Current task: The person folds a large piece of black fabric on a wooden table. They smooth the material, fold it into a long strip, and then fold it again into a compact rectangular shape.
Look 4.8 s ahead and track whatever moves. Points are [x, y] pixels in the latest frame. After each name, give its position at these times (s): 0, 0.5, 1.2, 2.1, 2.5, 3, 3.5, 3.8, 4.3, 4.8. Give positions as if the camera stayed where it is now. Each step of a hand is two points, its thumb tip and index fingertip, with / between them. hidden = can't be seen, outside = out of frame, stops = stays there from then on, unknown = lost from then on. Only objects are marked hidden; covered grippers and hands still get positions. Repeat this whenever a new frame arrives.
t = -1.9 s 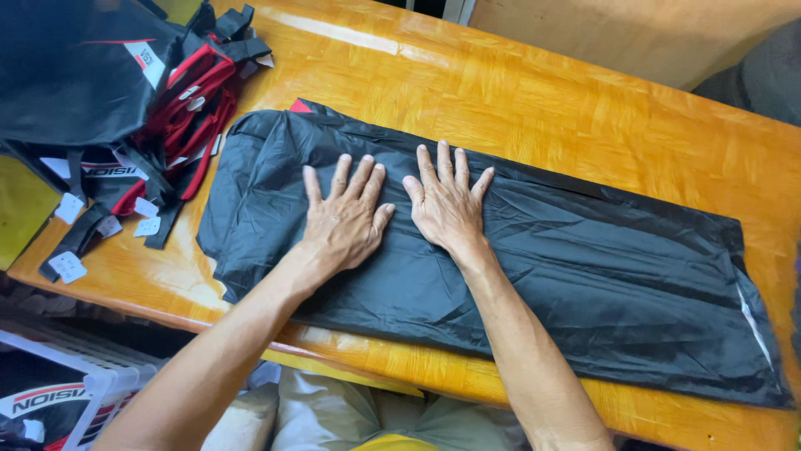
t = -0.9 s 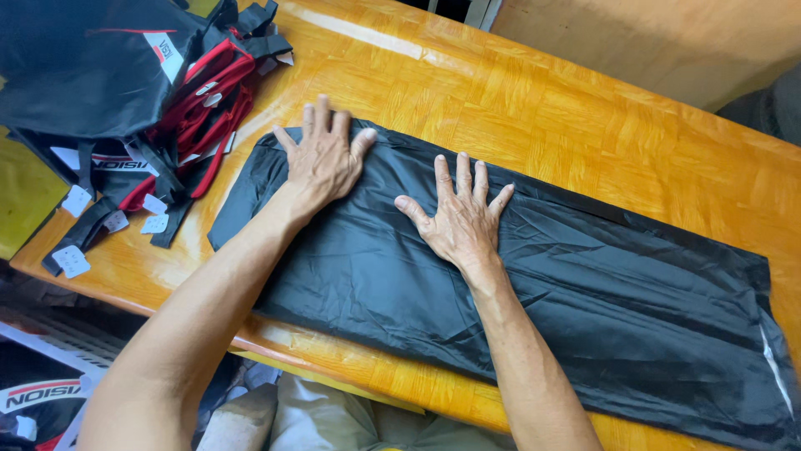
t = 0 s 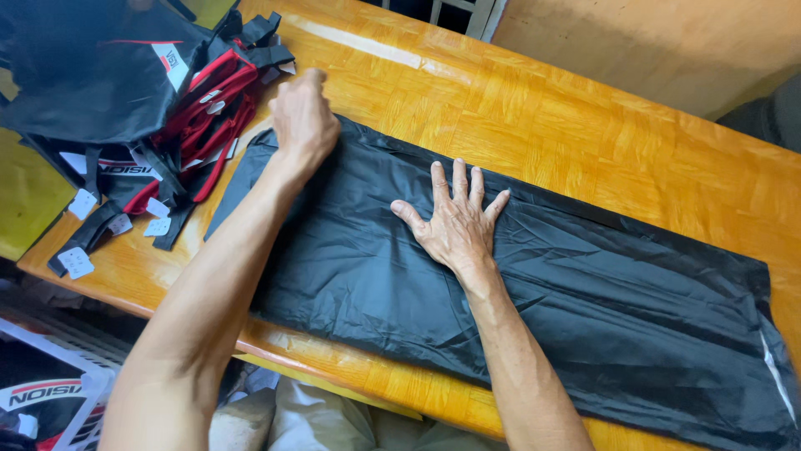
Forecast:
left hand: [317, 103]/[323, 78] [383, 158]/[358, 133] [393, 169]/[349, 124] [399, 193]/[396, 154] [438, 299]/[412, 241] [369, 295]/[343, 238] [238, 279]/[213, 250] [238, 300]/[224, 256] [223, 292]/[223, 257] [232, 296]/[233, 279]

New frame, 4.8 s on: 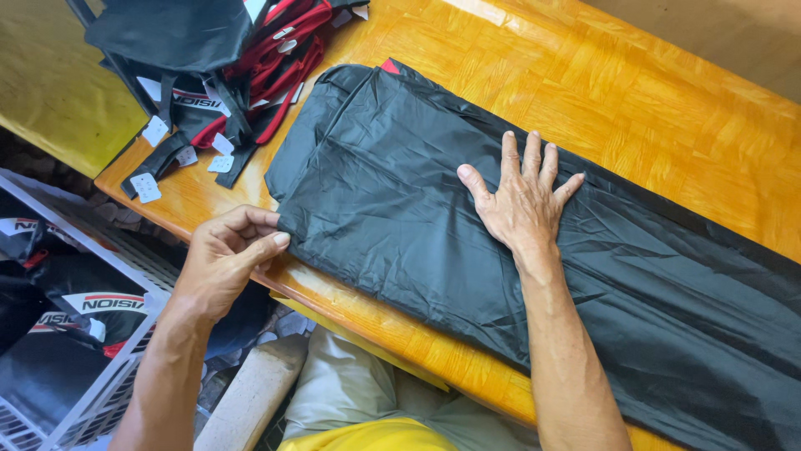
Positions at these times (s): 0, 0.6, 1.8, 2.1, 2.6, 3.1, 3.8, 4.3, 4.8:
left hand: [286, 240]/[287, 223] [286, 233]/[284, 217] [281, 229]/[267, 221] [303, 241]/[276, 218] [323, 136]/[305, 123] [390, 55]/[374, 47] [381, 73]/[371, 58] [369, 55]/[365, 34] [439, 159]/[397, 95]

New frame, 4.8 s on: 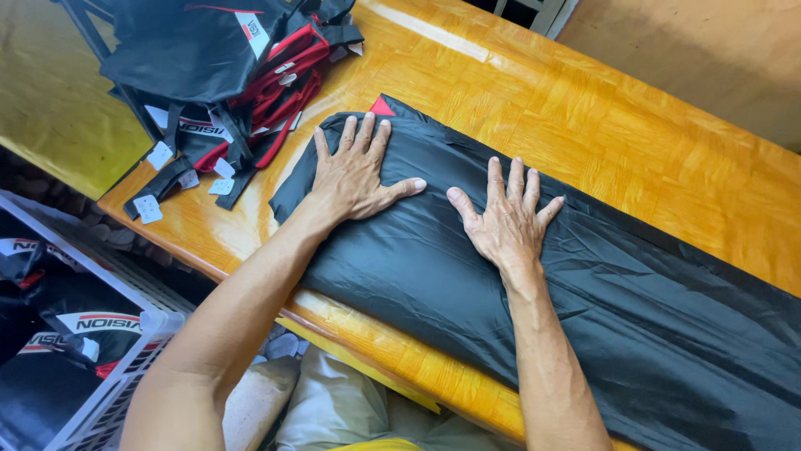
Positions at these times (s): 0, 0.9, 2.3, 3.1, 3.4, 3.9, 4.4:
left hand: [427, 183]/[388, 124] [412, 166]/[378, 115] [504, 279]/[505, 206] [520, 262]/[537, 197] [518, 254]/[534, 191] [518, 265]/[534, 193] [514, 277]/[539, 193]
right hand: [453, 187]/[493, 162] [457, 189]/[495, 162] [498, 175]/[510, 154] [597, 272]/[631, 242] [634, 274]/[670, 246] [721, 303]/[764, 297] [544, 306]/[590, 262]

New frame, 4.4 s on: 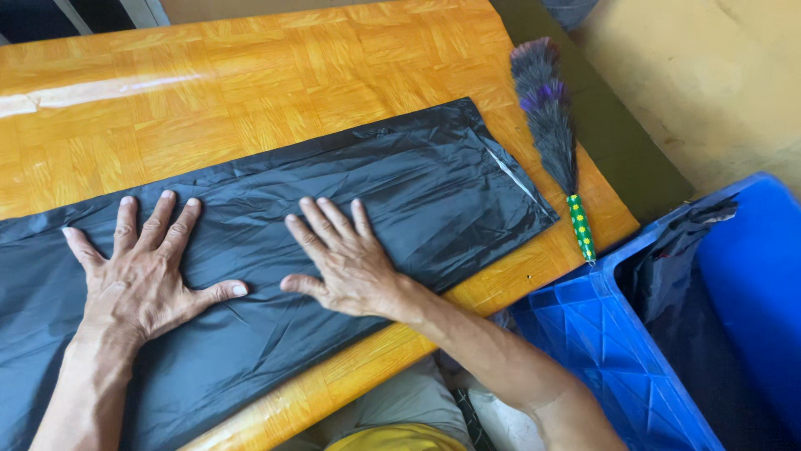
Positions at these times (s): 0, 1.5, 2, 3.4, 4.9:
left hand: [245, 288]/[197, 199] [251, 286]/[199, 197] [248, 286]/[191, 202] [62, 420]/outside [215, 284]/[143, 249]
right hand: [284, 287]/[288, 218] [434, 237]/[454, 182] [225, 223]/[222, 181] stops

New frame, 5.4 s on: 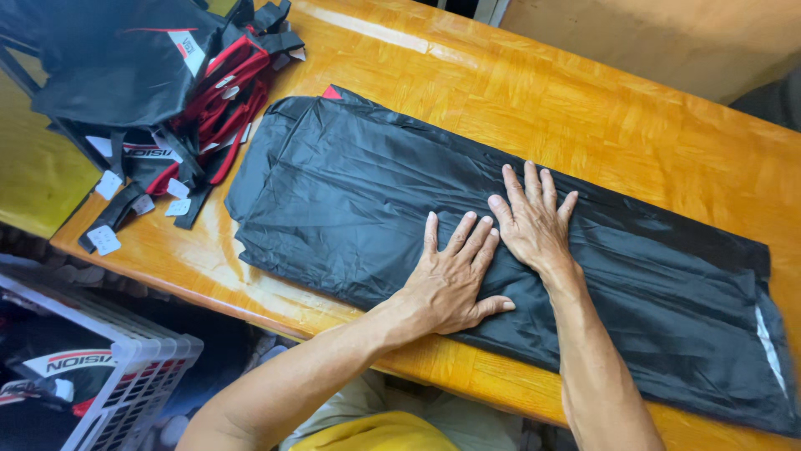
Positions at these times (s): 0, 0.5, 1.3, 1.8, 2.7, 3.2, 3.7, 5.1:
large black fabric cover: [501, 253] [483, 240] [499, 230] [478, 266] [481, 272] [481, 270] [476, 267] [498, 273]
left hand: [515, 309]/[494, 235] [513, 304]/[501, 245] [508, 325]/[508, 254] [450, 304]/[466, 281] [417, 313]/[454, 325] [407, 302]/[424, 300] [401, 302]/[398, 303] [447, 287]/[472, 268]
right hand: [492, 198]/[506, 169] [498, 207]/[521, 155] [533, 203]/[532, 175] [515, 302]/[502, 285] [507, 303]/[501, 301] [499, 300]/[497, 300] [489, 298]/[487, 294] [466, 330]/[479, 291]

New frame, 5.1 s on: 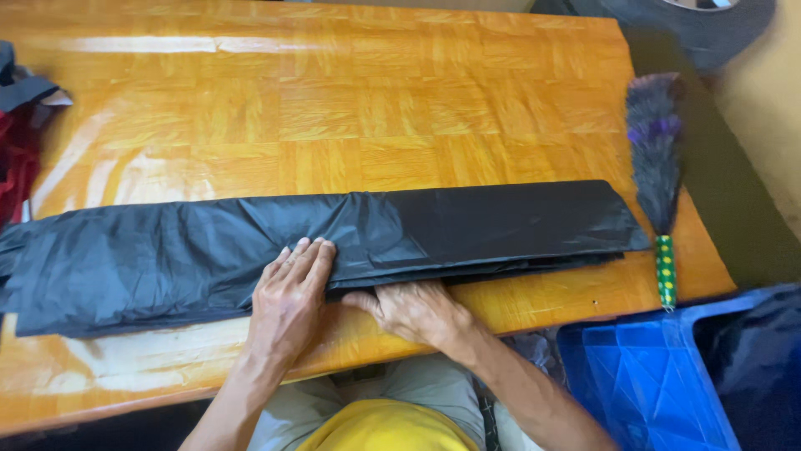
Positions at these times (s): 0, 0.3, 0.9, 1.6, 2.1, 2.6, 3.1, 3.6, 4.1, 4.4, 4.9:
large black fabric cover: [332, 244] [330, 245] [323, 251] [330, 249] [326, 249] [324, 251] [312, 251] [315, 249] [313, 254] [315, 254] [320, 256]
left hand: [314, 276]/[328, 248] [317, 284]/[330, 252] [320, 283]/[331, 253] [371, 264]/[355, 202] [384, 281]/[353, 198] [386, 283]/[354, 197] [383, 285]/[350, 199] [314, 258]/[282, 204] [273, 250]/[262, 208] [245, 250]/[219, 209] [201, 250]/[183, 211]
right hand: [351, 306]/[345, 265] [454, 276]/[435, 264] [485, 220]/[488, 182] [352, 250]/[353, 207] [414, 231]/[432, 183] [515, 209]/[548, 176] [443, 206]/[471, 159] [355, 238]/[360, 194] [281, 247]/[280, 201] [274, 246]/[266, 202] [215, 261]/[209, 213]

